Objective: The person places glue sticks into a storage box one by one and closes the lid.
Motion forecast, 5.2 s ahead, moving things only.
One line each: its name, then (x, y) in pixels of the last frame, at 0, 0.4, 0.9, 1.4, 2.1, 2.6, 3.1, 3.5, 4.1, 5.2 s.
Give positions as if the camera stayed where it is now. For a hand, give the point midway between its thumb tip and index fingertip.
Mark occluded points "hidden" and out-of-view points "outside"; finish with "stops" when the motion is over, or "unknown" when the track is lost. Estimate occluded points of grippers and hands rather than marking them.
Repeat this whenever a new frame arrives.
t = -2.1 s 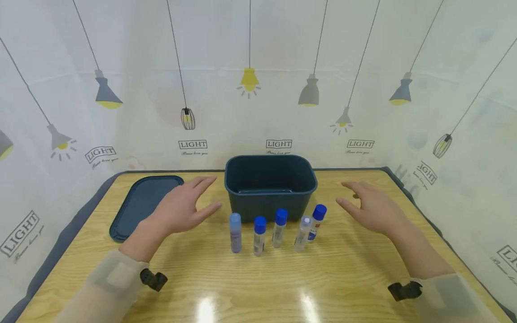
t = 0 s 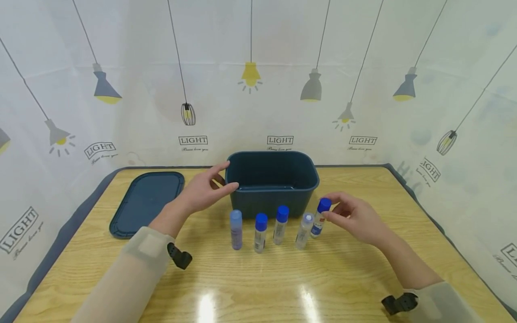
glue stick with blue cap and blue-white label: (321, 217) (330, 198) (325, 167) (297, 158) (272, 171) (264, 173) (261, 175) (258, 176) stops
right hand: (320, 208) (329, 186) (324, 153) (297, 145) (272, 163) (266, 164) (263, 167) (261, 168) (259, 165) (277, 150)

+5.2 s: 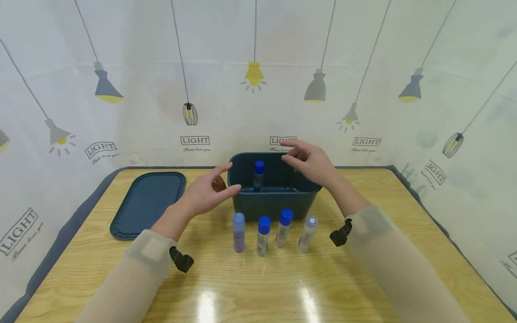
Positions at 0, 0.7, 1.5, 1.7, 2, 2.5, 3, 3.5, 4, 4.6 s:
clear glue stick with pale cap: (307, 234) (307, 234) (307, 234) (307, 234) (308, 234) (315, 227) (322, 201) (314, 176) (302, 166) (287, 172)
right hand: (281, 151) (312, 188) (309, 222) (309, 222) (309, 222) (317, 213) (324, 185) (316, 158) (304, 151) (288, 158)

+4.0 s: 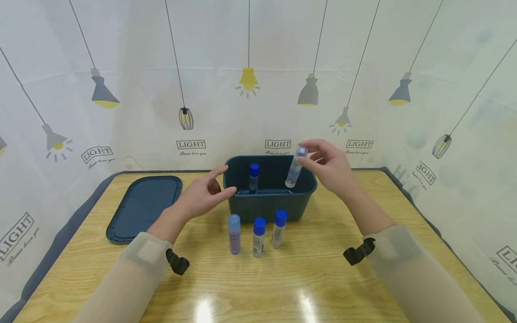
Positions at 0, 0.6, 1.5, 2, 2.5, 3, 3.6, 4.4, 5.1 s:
clear glue stick with pale cap: (296, 168) (281, 174) (271, 172) (270, 177) stops
right hand: (297, 153) (282, 160) (272, 159) (271, 164) (270, 168) (269, 169) (269, 168) (277, 150) (287, 186)

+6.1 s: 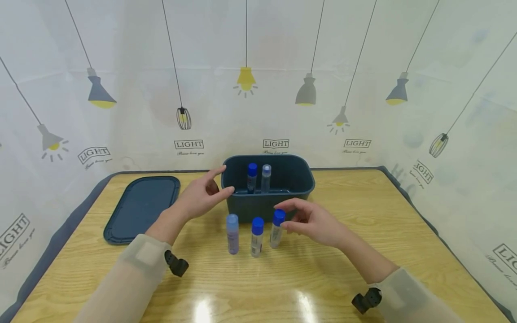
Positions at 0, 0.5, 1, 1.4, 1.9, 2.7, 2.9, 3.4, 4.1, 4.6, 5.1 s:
clear glue stick with blue cap: (277, 229) (277, 229) (285, 232) (294, 220) (303, 181) (284, 171) (282, 172) (279, 172) (279, 177) stops
right hand: (278, 214) (278, 216) (285, 217) (295, 205) (307, 167) (286, 157) (283, 159) (281, 161) stops

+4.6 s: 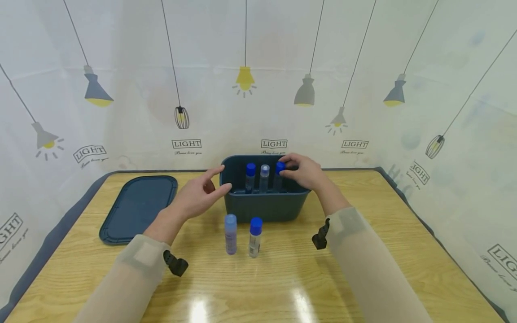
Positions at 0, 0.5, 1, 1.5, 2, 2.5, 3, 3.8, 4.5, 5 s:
clear glue stick with blue cap: (254, 238) (254, 238) (254, 238) (254, 238) (254, 238) (255, 238) (257, 237) (283, 180) (284, 170) (266, 176)
right hand: (280, 167) (280, 164) (287, 154) (278, 176) (254, 217) (256, 224) (258, 223) (285, 167) (283, 157) (264, 165)

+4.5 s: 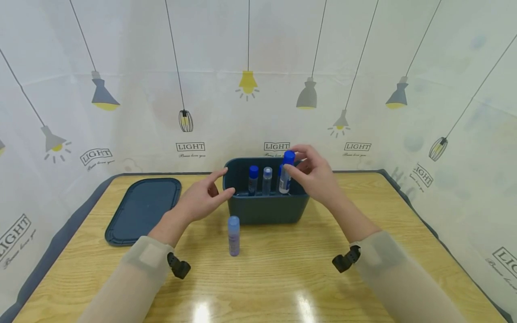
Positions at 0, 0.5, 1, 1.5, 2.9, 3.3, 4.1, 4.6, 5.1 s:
clear glue stick with blue cap: (287, 172) (269, 178) (256, 179) (255, 187) stops
right hand: (286, 160) (267, 167) (255, 169) (254, 179) (254, 175) (256, 172) (255, 167) (238, 205) (235, 220)

